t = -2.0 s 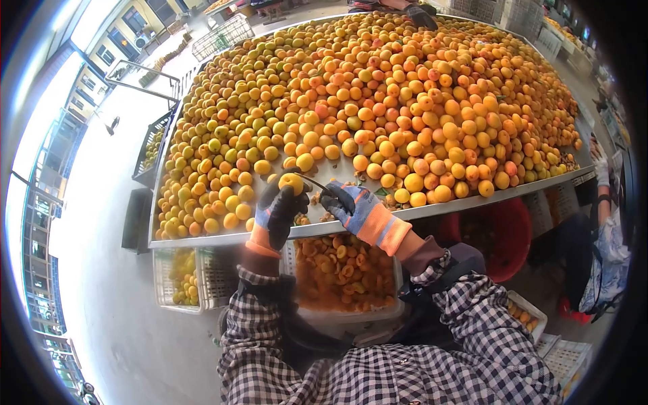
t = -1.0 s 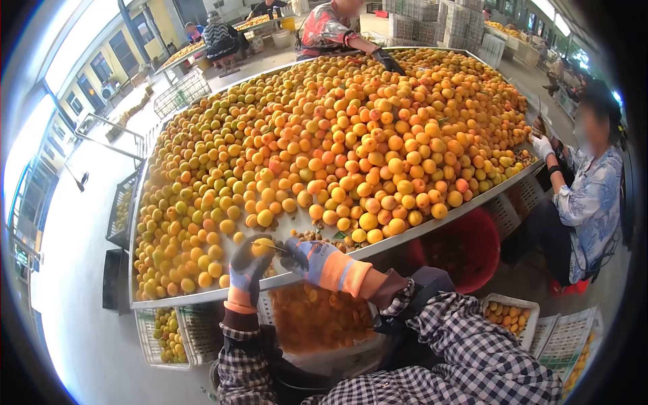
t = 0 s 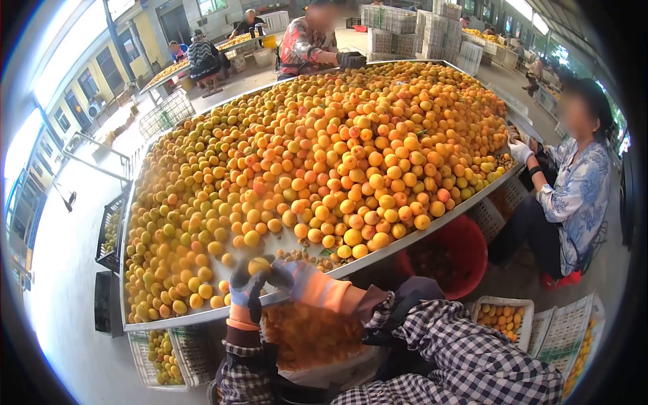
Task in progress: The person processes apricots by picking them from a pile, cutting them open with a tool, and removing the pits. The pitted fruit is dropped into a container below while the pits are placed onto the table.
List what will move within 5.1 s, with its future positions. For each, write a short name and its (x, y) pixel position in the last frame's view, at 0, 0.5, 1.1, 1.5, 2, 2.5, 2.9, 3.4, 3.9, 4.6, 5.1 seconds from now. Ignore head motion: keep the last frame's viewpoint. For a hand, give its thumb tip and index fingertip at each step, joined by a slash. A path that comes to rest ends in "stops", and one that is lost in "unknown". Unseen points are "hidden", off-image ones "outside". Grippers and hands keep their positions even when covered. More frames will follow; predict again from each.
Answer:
curved pitting knife: (275, 265) (279, 262) (272, 261) (270, 260) (275, 258) (280, 256) (298, 277) (324, 216) (316, 225) (311, 213) (315, 203)
yellow-orange apricot: (259, 266) (262, 264) (259, 261) (261, 261) (264, 260) (268, 260) (252, 270) (291, 274) (292, 276) (287, 276) (294, 279)
left hand: (260, 268)/(265, 260) (270, 271)/(269, 255) (256, 261)/(275, 259) (256, 260)/(272, 256) (269, 259)/(265, 246) (261, 273)/(259, 249) (259, 278)/(261, 262) (298, 279)/(302, 263) (304, 278)/(302, 262) (301, 277)/(297, 266) (301, 273)/(291, 262)
right hand: (272, 284)/(265, 270) (276, 278)/(275, 267) (269, 280)/(273, 269) (280, 282)/(282, 262) (274, 281)/(268, 256) (276, 278)/(267, 253) (295, 291)/(279, 274) (298, 227)/(291, 223) (290, 238)/(283, 230) (292, 218)/(283, 221) (306, 205)/(292, 213)

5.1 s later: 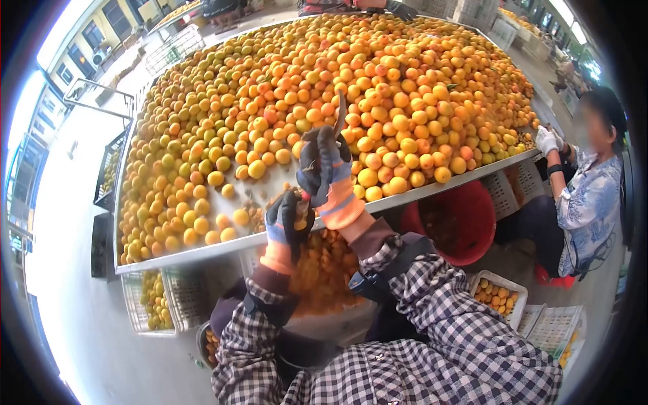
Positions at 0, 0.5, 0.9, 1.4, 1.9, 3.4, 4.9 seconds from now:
curved pitting knife: (337, 128) (327, 132) (311, 134) (281, 152) (291, 167) (269, 195) (272, 203)
yellow-orange apricot: (301, 216) (299, 218) (283, 216) (265, 186) (270, 197) hidden hidden
left hand: (309, 209)/(299, 196) (291, 199)/(297, 203) (293, 206)/(289, 193) (248, 173)/(260, 171) (258, 185)/(270, 184) (247, 205)/(246, 185) (258, 209)/(259, 192)
right hand: (327, 128)/(309, 136) (314, 130)/(299, 139) (302, 132)/(288, 142) (265, 166)/(270, 162) (281, 186)/(284, 169) (277, 208)/(276, 200) (282, 221)/(274, 207)

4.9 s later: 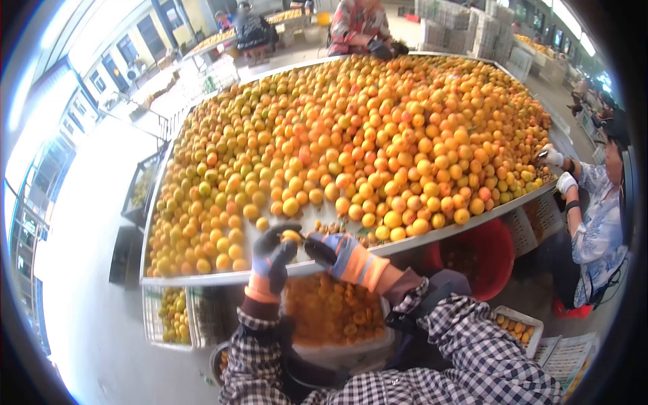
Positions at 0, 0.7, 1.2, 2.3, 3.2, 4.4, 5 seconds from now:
curved pitting knife: (306, 239) (310, 232) (307, 229) (315, 223) (321, 218) (333, 213) (331, 213)
yellow-orange apricot: (291, 238) (295, 231) (297, 225) (306, 228) (313, 227) hidden hidden
yellow-orange apricot: (262, 224) (262, 224) (262, 224) (262, 224) (262, 224) (262, 224) (278, 206)
left hand: (295, 244)/(295, 228) (296, 233)/(297, 216) (289, 227)/(308, 225) (303, 240)/(310, 225) (312, 239)/(308, 223) (300, 260)/(299, 249) (275, 211)/(276, 194)
right hand: (314, 256)/(308, 243) (309, 250)/(306, 240) (310, 246)/(311, 232) (314, 241)/(311, 228) (313, 233)/(311, 228) (330, 228)/(337, 222) (327, 226)/(333, 217)

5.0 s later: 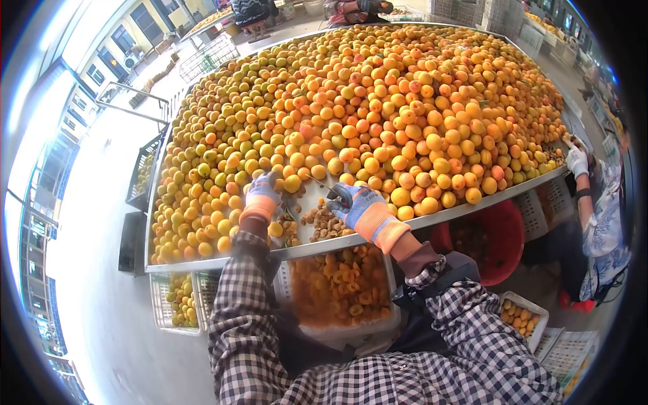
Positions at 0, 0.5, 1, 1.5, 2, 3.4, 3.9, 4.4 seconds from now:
curved pitting knife: (333, 191) (328, 193) (319, 205) (312, 213) (308, 216) hidden (316, 210) (334, 199)
yellow-orange apricot: (278, 184) (282, 198) (301, 218) (291, 214) (295, 217) (305, 214) (309, 213) (301, 222)
left hand: (276, 190)/(276, 172) (283, 205)/(280, 183) (312, 232)/(311, 205) (282, 212)/(294, 199) (295, 218)/(297, 203) (311, 219)/(307, 203) (309, 225)/(304, 207) (301, 221)/(305, 209)
right hand: (329, 206)/(336, 196) (328, 209)/(334, 199) (325, 224)/(323, 213) (322, 228)/(320, 219) (315, 235)/(314, 222) (317, 232)/(318, 212) (315, 228)/(311, 211) (329, 217)/(321, 198)

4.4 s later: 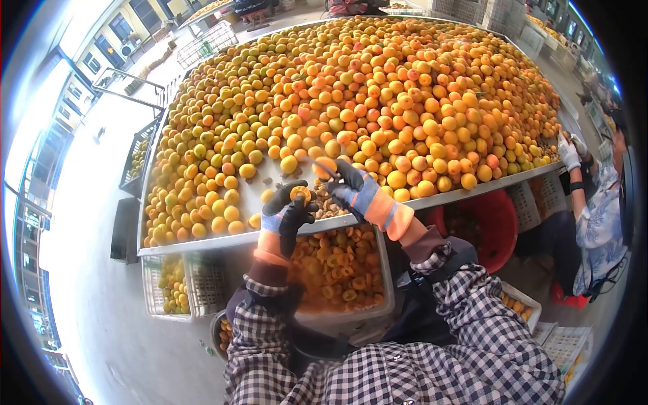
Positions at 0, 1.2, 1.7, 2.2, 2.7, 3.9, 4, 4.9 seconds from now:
curved pitting knife: (333, 174) (321, 181) (323, 179) (333, 171) (325, 177) (303, 201) (305, 201) (309, 195)
yellow-orange apricot: (300, 195) (316, 196) (318, 196) (280, 210) hidden hidden hidden hidden
yellow-orange apricot: (255, 220) (255, 220) (255, 220) (255, 213) (254, 208) (291, 199) (292, 196) (299, 190)
left hand: (299, 195)/(303, 185) (315, 201)/(316, 185) (319, 207)/(321, 183) (286, 219)/(284, 206) (257, 213)/(253, 204) (298, 206)/(297, 188) (297, 204)/(302, 187) (295, 194)/(306, 181)
right hand: (328, 192)/(320, 174) (319, 201)/(325, 188) (322, 199)/(328, 186) (330, 187)/(337, 176) (327, 195)/(333, 185) (313, 221)/(305, 200) (309, 221)/(304, 199) (308, 215)/(309, 204)

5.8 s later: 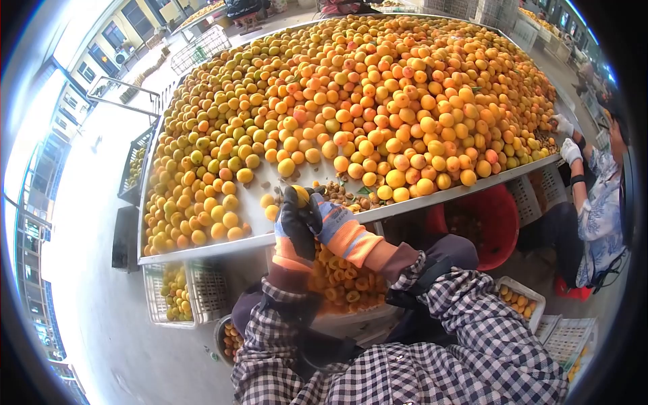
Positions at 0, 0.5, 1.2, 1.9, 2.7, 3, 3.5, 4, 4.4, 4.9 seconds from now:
curved pitting knife: hidden hidden (329, 175) (382, 147) (376, 144) (379, 151) (370, 144) (366, 159) (368, 159) (371, 134)
yellow-orange apricot: (299, 195) (307, 193) (287, 197) (331, 214) (330, 213) (330, 212) (327, 212) (326, 210) (328, 208) (314, 213)
left hand: (287, 190)/(309, 196) (315, 198)/(309, 180) (289, 198)/(285, 174) (342, 217)/(339, 198) (341, 212)/(338, 197) (342, 211)/(339, 193) (338, 212)/(335, 197) (335, 208)/(331, 193) (341, 209)/(331, 188) (308, 193)/(314, 197)
right hand: (305, 218)/(312, 205) (313, 210)/(315, 187) (320, 201)/(314, 173) (352, 149)/(344, 146) (367, 137)/(352, 144) (370, 141)/(360, 150) (358, 137)/(344, 144) (358, 149)/(349, 157) (359, 146)/(350, 154) (356, 129)/(347, 139)

